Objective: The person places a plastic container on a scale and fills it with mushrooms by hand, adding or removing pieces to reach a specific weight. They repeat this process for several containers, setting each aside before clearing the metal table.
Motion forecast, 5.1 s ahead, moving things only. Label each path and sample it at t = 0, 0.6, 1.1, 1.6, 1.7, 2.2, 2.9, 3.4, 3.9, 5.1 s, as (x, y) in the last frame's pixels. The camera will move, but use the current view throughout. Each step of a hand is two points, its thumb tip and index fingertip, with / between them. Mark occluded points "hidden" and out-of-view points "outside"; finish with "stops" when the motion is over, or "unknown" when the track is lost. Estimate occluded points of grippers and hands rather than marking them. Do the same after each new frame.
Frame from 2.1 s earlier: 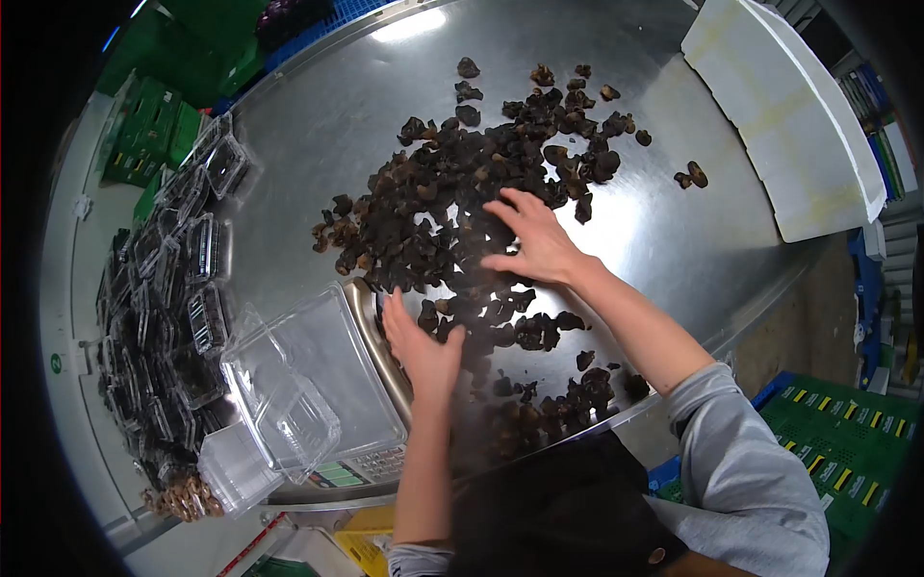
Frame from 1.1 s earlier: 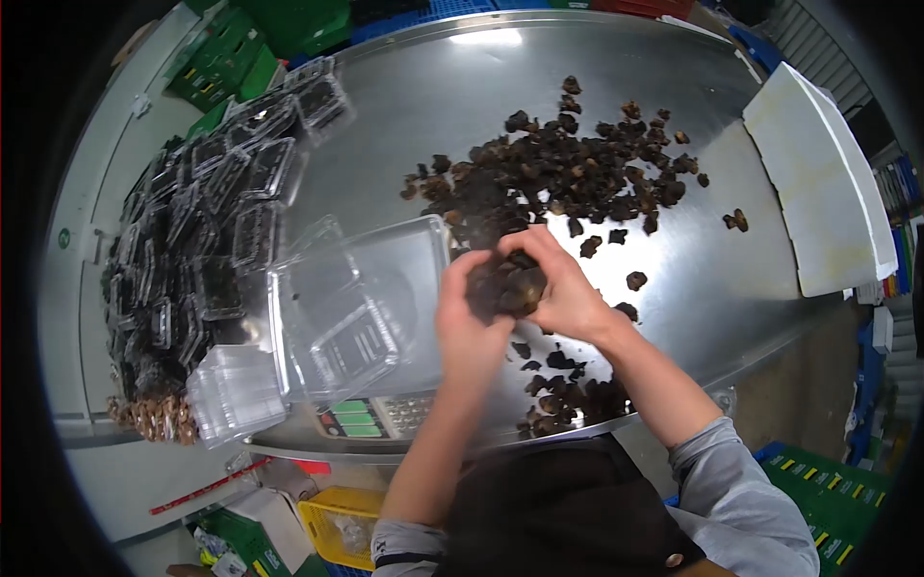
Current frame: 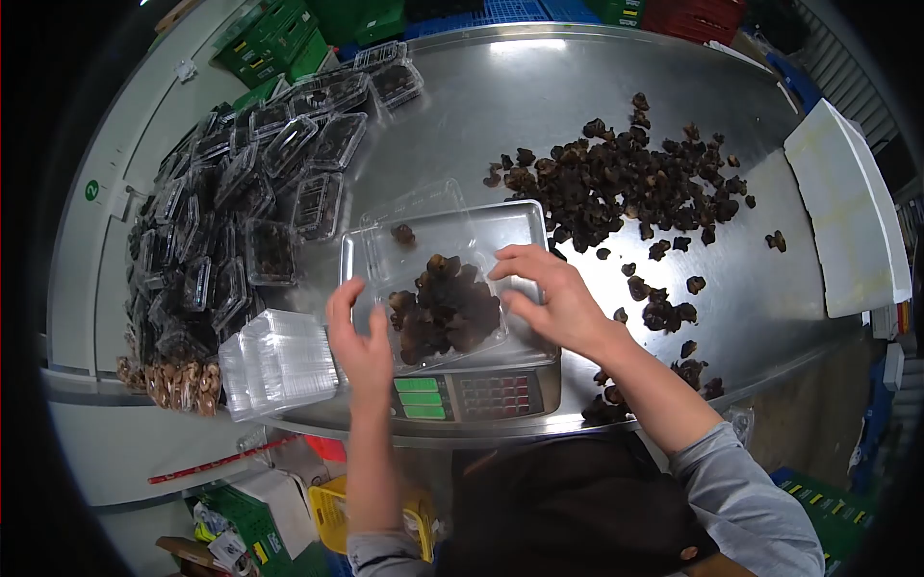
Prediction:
clear plastic clamshell container: (437, 281) (437, 281) (437, 281) (437, 281) (437, 281) (437, 281) (437, 281) (437, 281) (437, 281) (435, 315)
left hand: (381, 314)/(363, 283) (396, 258)/(394, 261) (359, 463)/(350, 452) (370, 348)/(360, 332) (399, 301)/(390, 289) (374, 305)/(381, 309) (414, 502)/(409, 504) (402, 484)/(403, 485) (371, 394)/(365, 377) (373, 350)/(380, 342)
right hand: (511, 300)/(497, 277) (535, 301)/(525, 288) (422, 272)/(416, 262) (431, 280)/(434, 270) (428, 277)/(431, 267) (409, 284)/(411, 282) (453, 217)/(456, 204) (470, 229)/(471, 197) (402, 303)/(391, 283) (490, 310)/(483, 275)

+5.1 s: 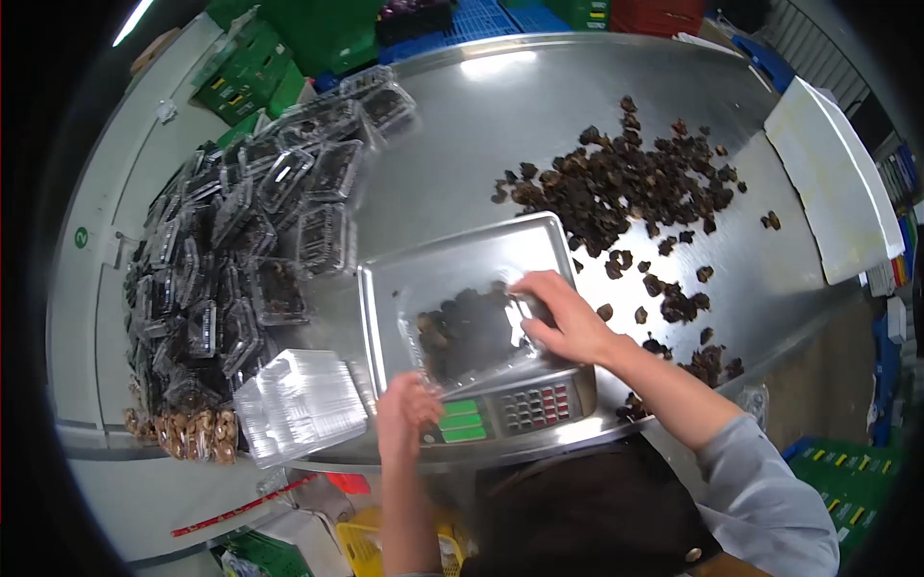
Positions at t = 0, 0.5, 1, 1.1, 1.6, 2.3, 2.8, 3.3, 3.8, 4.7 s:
clear plastic clamshell container: (465, 336) (427, 294) (291, 222) stops
clear plastic clamshell container: hidden hidden hidden (300, 401) (306, 401) (483, 305) (485, 297) stops
handful of dark mushrooms: (465, 335) (427, 293) (291, 224) stops
handful of dark mushrooms: hidden hidden hidden hidden hidden hidden hidden (656, 278) (650, 285) (480, 331)
left hand: (411, 379)/(414, 369) (388, 362)/(380, 356) (308, 374)/(274, 367) (324, 400)/(301, 400) (292, 397)/(300, 411) (515, 397)/(514, 373) (609, 235)/(593, 206) (645, 314)/(647, 288) (650, 302)/(644, 257) (482, 370)/(468, 329)
right hand: (529, 323)/(518, 290) (508, 304)/(501, 283) (538, 368)/(526, 361) (540, 371)/(530, 369) (570, 393)/(556, 386) (673, 273)/(663, 264) (646, 182)/(648, 169) (692, 297)/(691, 286) (662, 311)/(658, 258) (517, 350)/(490, 327)

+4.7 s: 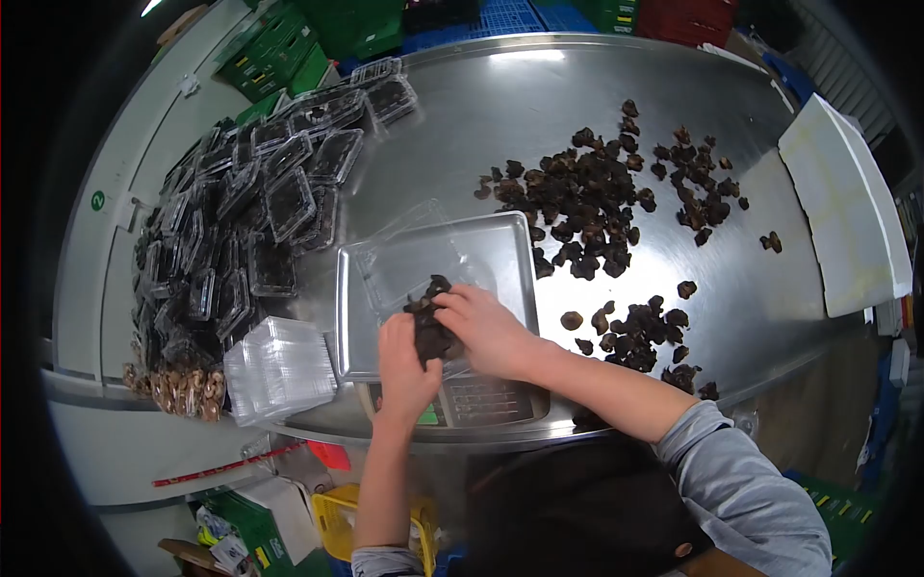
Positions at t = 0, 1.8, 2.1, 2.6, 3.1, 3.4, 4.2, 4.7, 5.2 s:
clear plastic clamshell container: (423, 286) (423, 286) (423, 286) (423, 286) (423, 286) (423, 286) (423, 286) (423, 286) (445, 317)
left hand: (428, 356)/(416, 316) (356, 375)/(352, 359) (369, 363)/(364, 349) (372, 371)/(366, 355) (398, 344)/(389, 325) (365, 364)/(353, 347) (438, 348)/(425, 323) (308, 376)/(312, 365) (389, 359)/(399, 357)
right hand: (464, 342)/(439, 316) (829, 213)/(811, 184) (652, 278)/(653, 248) (571, 308)/(574, 297) (426, 319)/(418, 298) (467, 300)/(459, 275) (472, 330)/(461, 288) (518, 228)/(511, 219) (512, 305)/(509, 274)

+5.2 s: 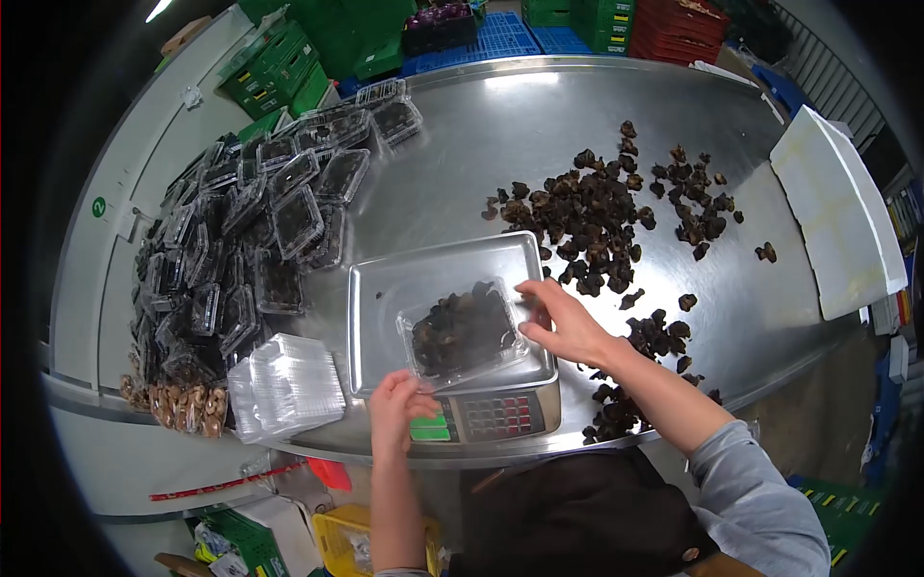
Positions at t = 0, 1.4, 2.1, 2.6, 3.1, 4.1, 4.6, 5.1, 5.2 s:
clear plastic clamshell container: (461, 333) (377, 276) (292, 159) stops
clear plastic clamshell container: hidden hidden (287, 387) (266, 386) (455, 313) (451, 306) stops
handful of dark mushrooms: (461, 332) (370, 272) hidden hidden hidden hidden hidden hidden hidden
handful of dark mushrooms: hidden hidden hidden hidden hidden (654, 229) (631, 241) (655, 239) (632, 259)
left hand: (404, 375)/(413, 374) (324, 304)/(329, 300) (304, 390)/(289, 398) (262, 391)/(269, 393) (468, 403)/(467, 371) (634, 270)/(612, 229) (627, 281)/(594, 232) (643, 276)/(620, 236) (619, 292)/(588, 251)
right hand: (526, 320)/(522, 291) (523, 335)/(516, 320) (520, 378)/(513, 368) (565, 403)/(556, 396) (712, 314)/(716, 301) (656, 250)/(652, 224) (604, 234)/(601, 216) (635, 246)/(638, 231) (606, 263)/(608, 243)

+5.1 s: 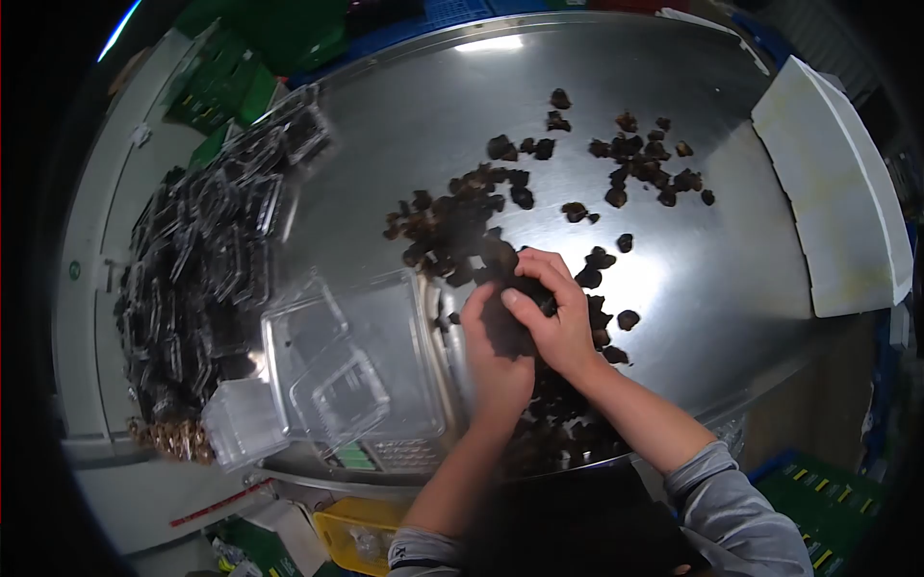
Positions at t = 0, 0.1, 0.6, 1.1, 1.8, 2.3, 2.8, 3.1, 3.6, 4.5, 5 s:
clear plastic clamshell container: (332, 368) (332, 368) (332, 368) (332, 368) (332, 368) (332, 368) (342, 356) (369, 382) (308, 336) (198, 304) (198, 304)
clear plastic clamshell container: hidden hidden hidden hidden hidden hidden hidden hidden hidden (244, 417) (338, 372)
handful of dark mushrooms: (513, 306) (453, 357) (309, 397) (320, 415) (320, 415) (320, 415) (320, 415) (336, 400) (285, 347) (198, 304) (198, 304)
left hand: (528, 329)/(486, 286) (480, 363)/(426, 324) (335, 425)/(320, 394) (315, 436)/(304, 405) (337, 408)/(319, 368) (309, 422)/(287, 399) (293, 423)/(321, 419) (322, 432)/(324, 421) (258, 409)/(255, 408) (234, 420)/(243, 430) (325, 448)/(325, 437)
right hand: (505, 299)/(515, 273) (447, 339)/(456, 308) (347, 406)/(338, 388) (384, 373)/(371, 359) (473, 360)/(465, 346) (441, 358)/(434, 331) (359, 293)/(361, 280) (411, 397)/(406, 365) (351, 382)/(360, 357) (399, 475)/(393, 465) (531, 394)/(527, 378)

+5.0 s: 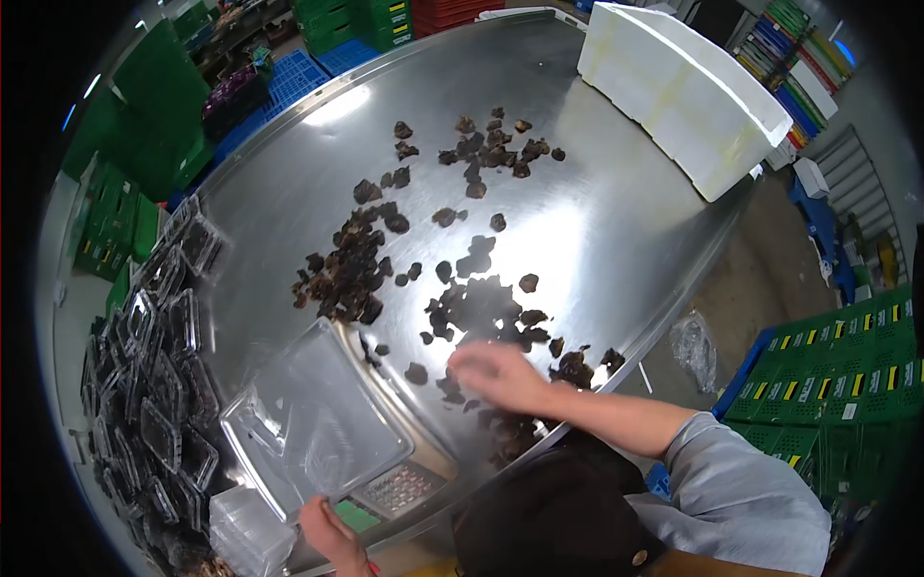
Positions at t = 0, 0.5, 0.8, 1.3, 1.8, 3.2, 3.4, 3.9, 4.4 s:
handful of dark mushrooms: (494, 151) (494, 151) (490, 149) (471, 285) (376, 351) (269, 487) stops
left hand: (322, 512)/(317, 501) (499, 409)/(449, 374) (521, 376)/(456, 329) (495, 314)/(446, 279) (409, 373)/(347, 344) (242, 395)/(227, 371) (250, 389)/(239, 372) (278, 464)/(259, 455) (312, 471)/(284, 447)
right hand: (465, 371)/(456, 359) (561, 138)/(567, 125) (512, 124)/(512, 112) (471, 293)/(455, 272) (373, 345)/(363, 326) (419, 428)/(400, 413) (435, 500)/(420, 497) (326, 459)/(311, 437) (380, 389)/(359, 357)

